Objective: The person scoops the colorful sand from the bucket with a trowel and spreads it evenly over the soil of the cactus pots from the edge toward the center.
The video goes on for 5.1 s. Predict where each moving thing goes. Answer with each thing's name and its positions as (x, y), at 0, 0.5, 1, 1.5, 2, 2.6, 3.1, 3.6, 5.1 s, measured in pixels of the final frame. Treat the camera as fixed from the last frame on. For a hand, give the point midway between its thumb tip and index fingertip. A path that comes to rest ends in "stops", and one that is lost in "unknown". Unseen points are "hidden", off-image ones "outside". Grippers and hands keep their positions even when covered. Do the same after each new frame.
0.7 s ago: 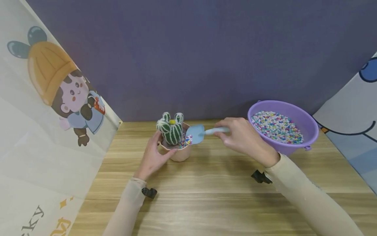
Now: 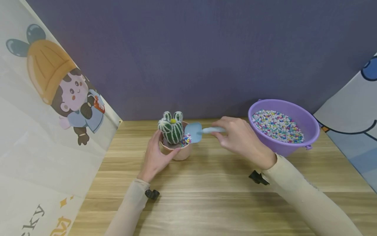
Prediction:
light blue plastic trowel: (202, 131) (201, 131) (201, 130) (203, 130) (211, 135) (218, 131) (230, 128) (239, 127) (276, 121)
left hand: (172, 138) (172, 138) (172, 138) (172, 139) (173, 139) (164, 136) (178, 147) (189, 149) (223, 141)
right hand: (212, 131) (211, 130) (212, 131) (214, 132) (224, 137) (234, 133) (246, 133) (257, 132) (297, 128)

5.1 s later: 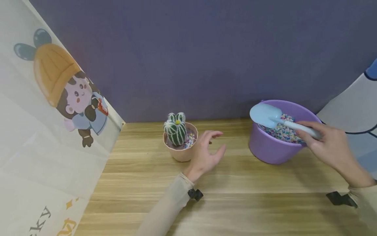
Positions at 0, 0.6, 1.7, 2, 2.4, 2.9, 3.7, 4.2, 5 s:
light blue plastic trowel: (281, 121) (291, 119) (315, 128) (305, 129) (292, 129) (295, 126) (301, 122) (295, 123) (277, 127)
left hand: (227, 142) (253, 132) (268, 129) (268, 129) (268, 129) (268, 130) (267, 128) (255, 132) (239, 137)
right hand: (302, 128) (312, 123) (342, 124) (328, 124) (314, 127) (320, 125) (328, 122) (321, 125) (300, 128)

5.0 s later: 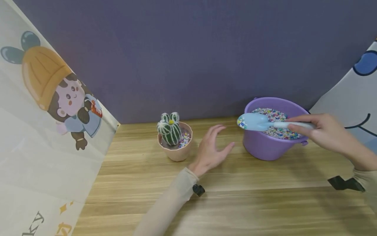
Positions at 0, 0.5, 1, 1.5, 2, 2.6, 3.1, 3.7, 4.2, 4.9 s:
light blue plastic trowel: (270, 124) (262, 127) (250, 131) (240, 133) (227, 135) (210, 137) (203, 136) (201, 135) (203, 134) (201, 131)
left hand: (232, 136) (223, 138) (204, 142) (182, 145) (162, 138) (169, 139) (171, 139) (173, 140) stops
right hand: (292, 125) (283, 128) (270, 131) (259, 133) (244, 134) (224, 135) (214, 134) (211, 134) (212, 132) (210, 131)

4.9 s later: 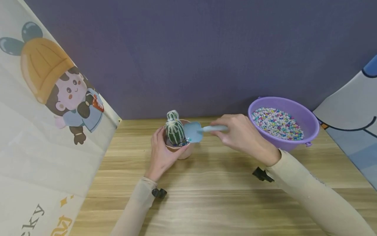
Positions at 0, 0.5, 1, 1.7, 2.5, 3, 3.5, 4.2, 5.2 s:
light blue plastic trowel: (203, 130) (203, 129) (208, 129) (219, 129) (247, 120) (263, 119) (277, 118) (296, 122) (315, 122)
left hand: (177, 136) (178, 137) (176, 137) (177, 135) (186, 143) (205, 142) (223, 138) (247, 129) (263, 124)
right hand: (212, 129) (213, 129) (218, 129) (233, 130) (265, 124) (283, 123) (297, 122) (318, 126) (343, 120)

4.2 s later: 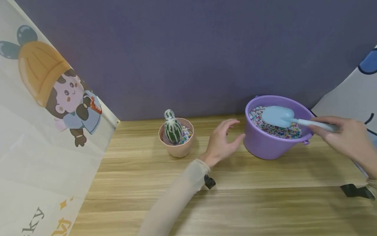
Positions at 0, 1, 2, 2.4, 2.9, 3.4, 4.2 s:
light blue plastic trowel: (294, 120) (312, 121) (299, 124) (292, 124) (296, 124) (301, 123) (305, 126)
left hand: (244, 129) (260, 123) stops
right hand: (315, 124) (340, 118) (319, 120) (315, 122) (322, 121) (330, 120) (333, 122)

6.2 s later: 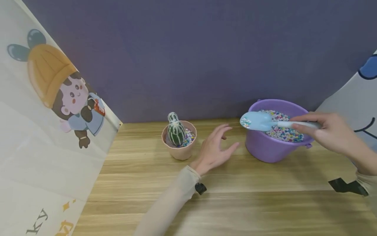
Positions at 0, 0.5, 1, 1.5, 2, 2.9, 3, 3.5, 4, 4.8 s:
light blue plastic trowel: (273, 123) (258, 128) (247, 130) (230, 134) (219, 136) (211, 138) (210, 137) (209, 136) stops
left hand: (238, 135) (222, 143) (194, 148) (169, 140) (173, 138) (178, 139) stops
right hand: (295, 123) (278, 128) (266, 130) (248, 133) (234, 134) (223, 136) (222, 135) (219, 133) stops

